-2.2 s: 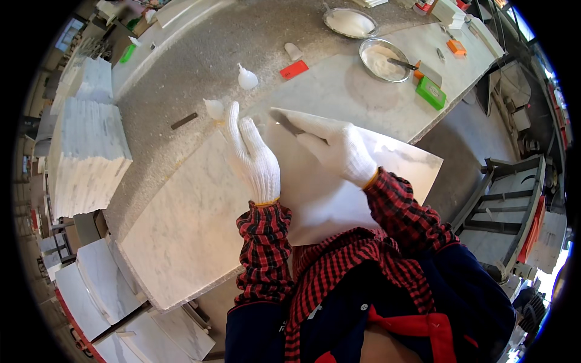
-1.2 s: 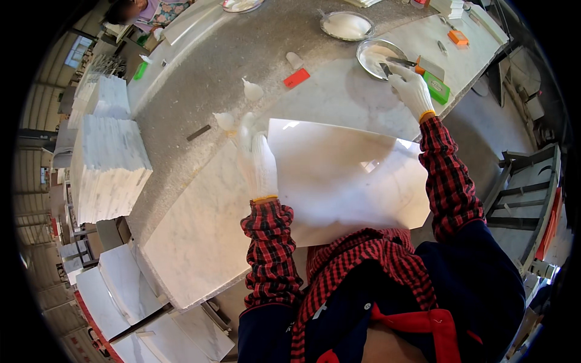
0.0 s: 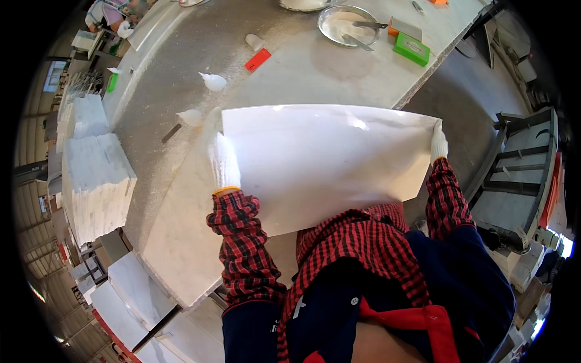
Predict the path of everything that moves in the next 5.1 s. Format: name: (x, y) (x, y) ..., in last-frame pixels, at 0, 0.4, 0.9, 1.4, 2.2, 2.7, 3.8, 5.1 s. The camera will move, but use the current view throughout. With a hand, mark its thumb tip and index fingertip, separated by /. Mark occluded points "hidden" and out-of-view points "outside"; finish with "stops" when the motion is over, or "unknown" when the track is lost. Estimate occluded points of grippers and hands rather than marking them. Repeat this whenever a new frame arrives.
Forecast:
white marble tile: (327, 163) (327, 165) (339, 162) (339, 145) (321, 150) (335, 174) (314, 172) (296, 187)
flat metal scraper blade: (358, 42) (358, 42) (358, 42) (358, 42) (358, 42) (358, 42) hidden (153, 219)
left hand: (216, 126)/(225, 128) (224, 160)/(235, 157) (218, 195)/(228, 192) (200, 191)/(208, 182) (197, 202)/(195, 194) (175, 234)/(180, 217) (193, 218)/(191, 210) (195, 200)/(181, 183)
right hand: (437, 121)/(436, 128) (439, 122)/(425, 128) (478, 133)/(463, 125) (506, 129)/(503, 120) (525, 102)/(512, 88) (524, 74)/(494, 63) (376, 12)/(383, 12) (169, 255)/(164, 210)

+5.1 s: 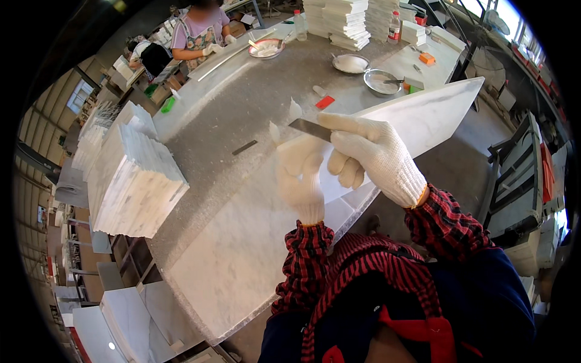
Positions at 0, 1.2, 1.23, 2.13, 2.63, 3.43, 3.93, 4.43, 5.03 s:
white marble tile: (395, 132) (370, 141) (373, 139) (391, 136) (386, 141) (375, 145) (382, 147) (406, 176) (391, 171)
flat metal scraper blade: (311, 129) hidden hidden (313, 123) (282, 146) (446, 44) hidden hidden hidden
left hand: (314, 155)/(296, 147) (312, 152)/(295, 149) (312, 152)/(296, 149) (307, 163)/(291, 155) (319, 159)/(303, 157) (316, 157)/(300, 155) (302, 177)/(287, 172) (302, 231)/(306, 234) (272, 247)/(295, 236)
right hand: (341, 136)/(323, 126) (463, 70)/(457, 59) (474, 71)/(471, 61) (365, 129)/(342, 111) (310, 153)/(298, 139) (438, 89)/(432, 63) (471, 95)/(471, 89) (479, 102)/(473, 96) (473, 106)/(469, 101)

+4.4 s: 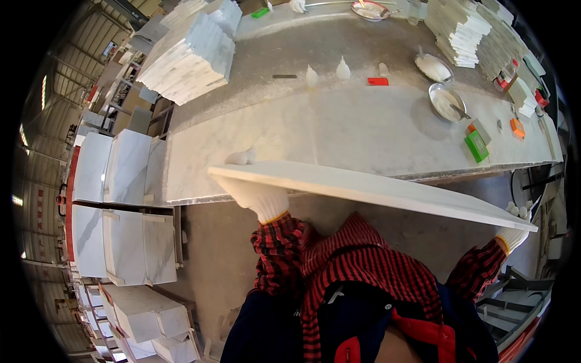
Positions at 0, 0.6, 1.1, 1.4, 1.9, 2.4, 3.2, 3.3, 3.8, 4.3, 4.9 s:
white marble tile: (381, 192) (373, 177) (366, 195) (369, 196) (371, 192) (374, 185) (357, 184) (360, 184) (343, 163) (395, 137) (361, 178)
flat metal scraper blade: hidden hidden hidden (491, 229) (475, 228) (427, 129) (363, 117) (364, 117) hidden hidden hidden
left hand: (244, 156)/(248, 161) (228, 155)/(251, 161) (254, 188)/(255, 177) (246, 224)/(265, 202) (272, 212)/(279, 205) (282, 209)/(284, 202) (300, 216)/(310, 207) (316, 221)/(329, 213) (296, 205)/(301, 193) (346, 124)/(331, 117) (337, 150)/(315, 150)
right hand: (529, 213)/(528, 201) (520, 209)/(520, 200) (505, 228)/(504, 220) (488, 237)/(485, 226) (474, 238)/(470, 229) (432, 147)/(430, 142) (371, 127)/(376, 127) (371, 128)/(376, 128) (421, 115)/(424, 113) (464, 172)/(458, 165) (372, 218)/(372, 214)

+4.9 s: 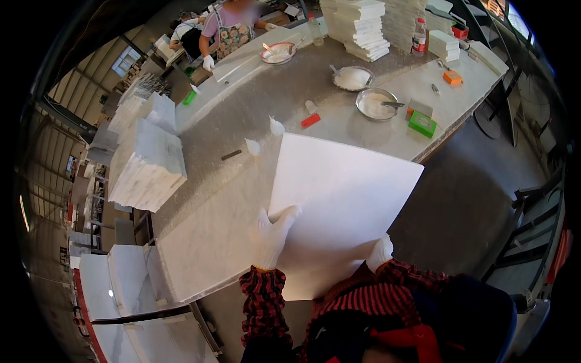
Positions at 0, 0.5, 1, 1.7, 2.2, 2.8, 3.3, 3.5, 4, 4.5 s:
white marble tile: (334, 213) (332, 215) (322, 219) (321, 209) (323, 191) (321, 193) (321, 187) (322, 185) (321, 181) (319, 178)
flat metal scraper blade: hidden hidden hidden hidden (425, 169) (375, 104) (370, 99) (345, 104) (295, 110) (292, 113)
left hand: (296, 207)/(280, 213) (294, 194)/(284, 196) (287, 193)/(272, 191) (285, 143)/(271, 131) (282, 146)/(270, 133) (280, 145)/(269, 134) (284, 145)/(272, 134) stops
right hand: (364, 239)/(363, 235) (363, 249)/(364, 244) (361, 251)/(361, 249) (365, 241)/(358, 239) (432, 179)/(428, 181) (385, 106)/(382, 107) (384, 103)/(378, 106) (362, 109)/(355, 111) (312, 117)/(306, 119) (309, 119)/(304, 118)

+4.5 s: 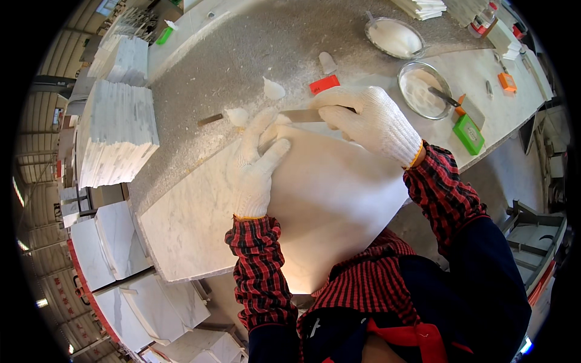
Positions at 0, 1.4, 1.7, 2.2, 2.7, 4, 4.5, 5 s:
white marble tile: (329, 204) (328, 202) (329, 202) (322, 202) (325, 199) (317, 199) (316, 200) (312, 202)
flat metal scraper blade: (302, 116) (439, 98) (437, 108) stops
small white squeeze bottle: (273, 90) (273, 90) (273, 90) (275, 93) (312, 76) (319, 104) (313, 105) (308, 104)
right hand: (328, 112)/(318, 105) (450, 106)/(444, 96) (447, 108)/(445, 101) (283, 93)/(282, 78) (316, 87)/(317, 88) (339, 98)/(321, 95) (332, 97)/(316, 97) (321, 88)/(318, 87)

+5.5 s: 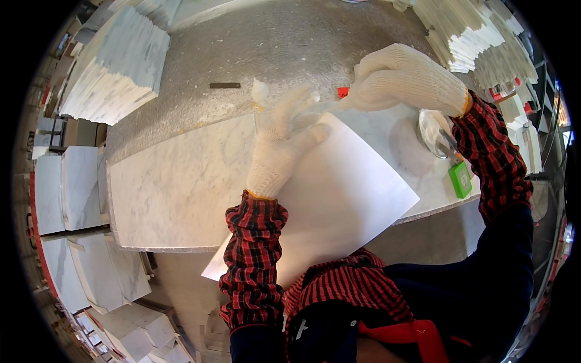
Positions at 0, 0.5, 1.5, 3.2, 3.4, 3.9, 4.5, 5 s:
white marble tile: (320, 198) (317, 199) (315, 203) (322, 213) (322, 213) (315, 212) (311, 207) (314, 195)
small white squeeze bottle: (365, 100) (364, 99) (358, 97) outside outside outside (292, 43) (292, 43)
left hand: (324, 133)/(306, 90) (329, 132)/(306, 89) (328, 131)/(307, 89) (310, 129)/(287, 88) (312, 130)/(289, 89) (320, 127)/(297, 87) (322, 134)/(306, 107) (323, 138)/(303, 108)
right hand: (370, 95)/(364, 87) (371, 93)/(365, 86) (369, 85)/(365, 80) outside outside outside (303, 74)/(295, 66) (263, 106)/(256, 91)

